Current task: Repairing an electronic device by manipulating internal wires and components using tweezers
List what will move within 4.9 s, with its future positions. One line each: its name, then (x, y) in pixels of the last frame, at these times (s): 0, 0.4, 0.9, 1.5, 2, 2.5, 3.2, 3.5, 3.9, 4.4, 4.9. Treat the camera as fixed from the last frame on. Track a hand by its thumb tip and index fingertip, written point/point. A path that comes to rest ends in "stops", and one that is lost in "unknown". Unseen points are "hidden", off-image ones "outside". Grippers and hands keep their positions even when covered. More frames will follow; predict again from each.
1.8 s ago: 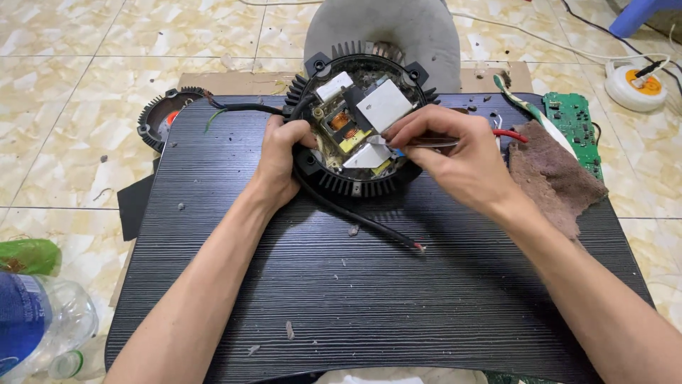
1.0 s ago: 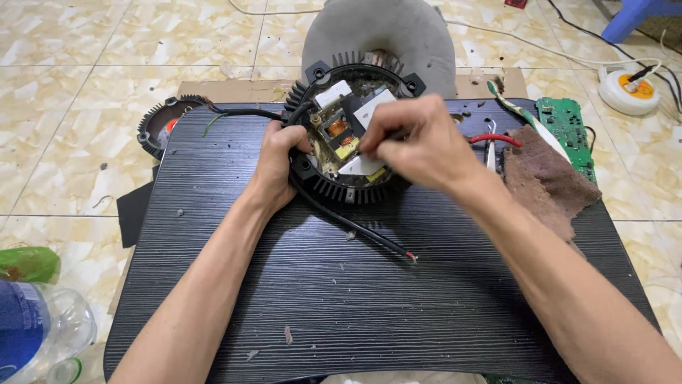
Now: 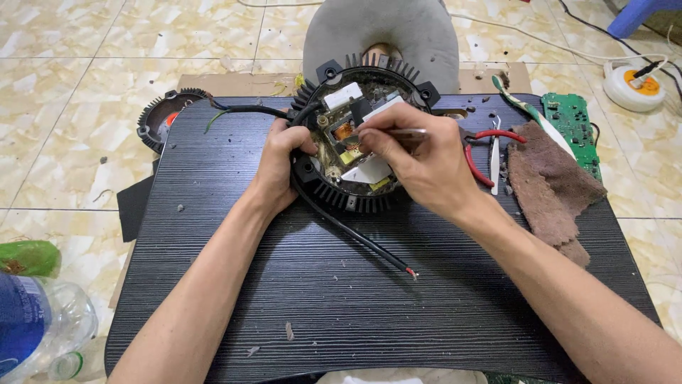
flat metal pry tool with slotted handle: (392, 132) (402, 132) (396, 160) (410, 133) (401, 149) (405, 159) (409, 125) (403, 120) (416, 133) (410, 139) (429, 130)
right hand: (357, 132)/(355, 132) (383, 113)/(376, 118) (370, 135)/(363, 136) (378, 129)/(369, 133) (379, 135)/(374, 137) (383, 144)/(377, 141) (388, 123)/(379, 127) (384, 119)/(377, 124) (389, 122)/(382, 126) (385, 127)/(379, 134) (403, 121)/(393, 124)

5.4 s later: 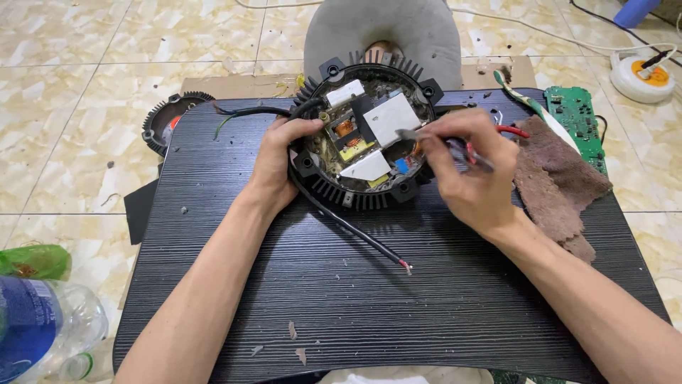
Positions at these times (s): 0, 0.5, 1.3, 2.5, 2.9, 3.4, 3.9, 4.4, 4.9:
flat metal pry tool with slotted handle: (448, 145) (473, 138) (481, 111) (462, 101) (455, 109) (394, 109) (337, 109) (331, 133) (327, 148)
left hand: (320, 125)/(314, 115) (319, 106)/(265, 90) (315, 133)/(284, 111) (322, 111)/(315, 117) (358, 143)/(344, 140) (363, 150)/(345, 139) (334, 108)/(307, 96) (328, 123)/(312, 100) (323, 131)/(316, 109)
right hand: (421, 128)/(432, 132) (458, 114)/(454, 120) (477, 84)/(471, 91) (458, 82)/(447, 79) (444, 92)/(430, 82) (349, 109)/(357, 121) (328, 113)/(338, 134) (319, 128)/(343, 149) (318, 139)/(335, 145)

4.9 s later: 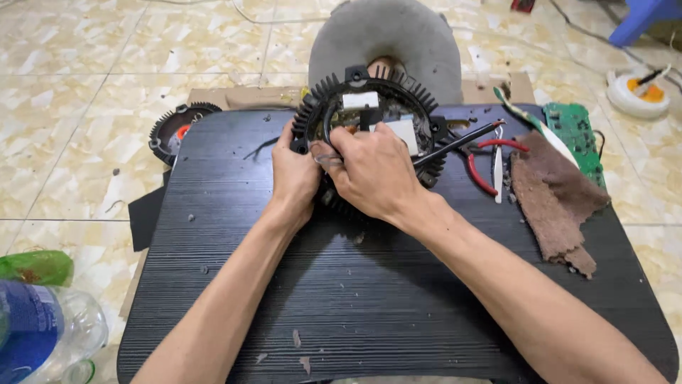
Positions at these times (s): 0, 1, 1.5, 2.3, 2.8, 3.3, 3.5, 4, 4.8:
round black finned housing with circuit board and cables: (365, 139) (359, 144) (360, 146) (360, 145) (362, 149) (359, 147) (356, 146) (363, 152) (304, 141)
flat metal pry tool with slotted handle: (331, 159) (463, 112) (433, 125) (425, 119) (432, 114) (446, 171) (443, 175) (444, 171) (445, 165)
left hand: (328, 142)/(321, 121) (325, 132)/(318, 114) (339, 140)/(328, 124) (365, 126)/(359, 117) (378, 136)/(373, 139) (362, 130)/(359, 123) (357, 124)/(350, 118) (296, 135)/(300, 122) (236, 125)/(240, 119)
right hand: (324, 149)/(339, 156) (434, 112)/(439, 99) (408, 127)/(411, 123) (402, 121)/(404, 111) (408, 108)/(413, 100) (445, 161)/(441, 153) (457, 155)/(440, 155) (398, 142)/(414, 111) (352, 113)/(356, 94)

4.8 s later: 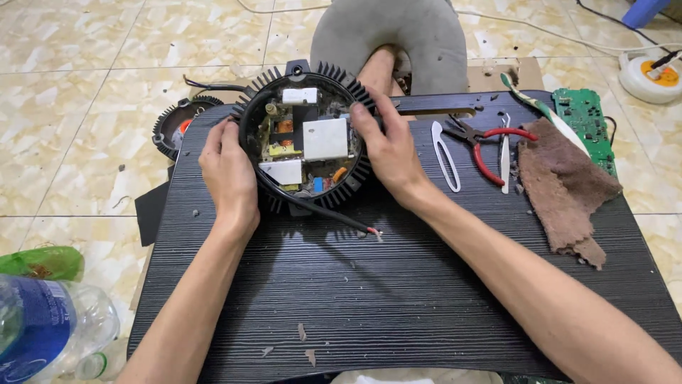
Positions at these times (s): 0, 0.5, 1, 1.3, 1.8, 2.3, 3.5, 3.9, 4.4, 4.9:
round black finned housing with circuit board and cables: (302, 137) (321, 140) (332, 142) (345, 138) (346, 138) (344, 140) (343, 144) (351, 142) (340, 145) (321, 152)
round black finned cover with red center: (189, 128) (189, 128) (189, 128) (189, 128) (189, 128) (189, 128) (189, 128) (189, 128) (189, 128) (130, 140)
left hand: (233, 121)/(237, 115) (284, 128)/(254, 125) (305, 130)/(291, 118) (320, 128)/(307, 124) (322, 126)/(305, 122) (327, 130)/(293, 89) (310, 137)/(311, 123) (299, 136)/(305, 131) (144, 178)/(135, 169) (121, 188)/(107, 173)
right hand: (349, 106)/(353, 87) (366, 135)/(388, 98) (375, 132)/(399, 98) (388, 126)/(411, 92) (387, 126)/(409, 96) (385, 128)/(408, 98) (385, 132)/(407, 101) (387, 132)/(410, 98) (387, 134)/(400, 105) (365, 137)/(385, 100)

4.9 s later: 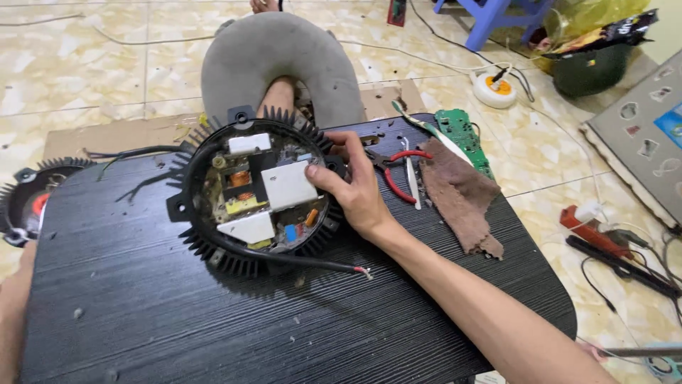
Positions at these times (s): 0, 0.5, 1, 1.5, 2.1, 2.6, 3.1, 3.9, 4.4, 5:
round black finned cover with red center: (45, 203) (33, 309) (50, 311) (45, 318) (31, 334) stops
small scissors with cream handles: hidden hidden hidden hidden (180, 179) (258, 176) (294, 151) hidden hidden (286, 152)
left hand: (43, 249)/(24, 235) (67, 309)/(49, 301) (88, 300)/(77, 299) (82, 275)/(77, 283) (186, 176)/(190, 162) (268, 173)/(266, 160) (237, 165)/(244, 147) (261, 164)/(261, 157) (260, 156)/(258, 152) (272, 166)/(268, 159)
right hand: (303, 172)/(319, 134) (291, 173)/(310, 140) (296, 171)/(314, 139) (310, 168)/(321, 140) (270, 191)/(260, 175) (268, 179)/(254, 169) (303, 167)/(285, 136) (306, 169)/(287, 155) (303, 179)/(294, 172) (293, 148)/(282, 143)

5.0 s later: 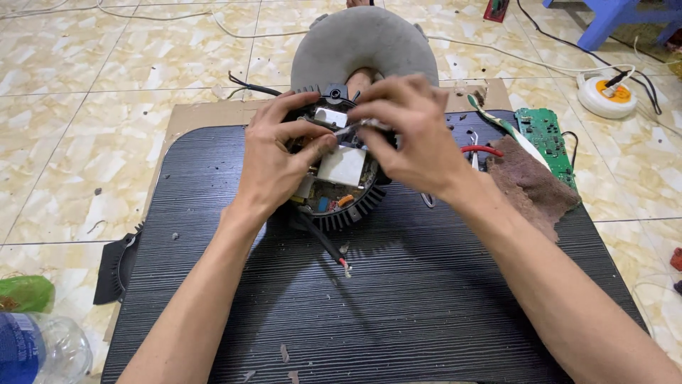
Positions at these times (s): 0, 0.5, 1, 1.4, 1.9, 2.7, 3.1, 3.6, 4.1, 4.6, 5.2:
small scissors with cream handles: (352, 130) (359, 128) (364, 113) (357, 111) (367, 110) (360, 109) (364, 111) (361, 111) (357, 115) (348, 119) (347, 120)
left hand: (335, 143)/(332, 136) (332, 137)/(331, 128) (331, 132)/(327, 128) (338, 144)/(335, 138) (337, 139)/(334, 130) (325, 135)/(324, 137) (326, 135)/(324, 140) (325, 137)/(326, 140) (327, 139)/(329, 143) (321, 137)/(324, 133) (315, 135)/(320, 132)
right hand: (359, 127)/(350, 121) (392, 130)/(363, 122) (397, 111)/(399, 88) (381, 107)/(381, 68) (390, 86)/(392, 69) (387, 98)/(378, 68) (389, 91)/(389, 71) (384, 90)/(382, 73) (377, 101)/(371, 74) (355, 106)/(361, 72) (354, 98)/(361, 78)

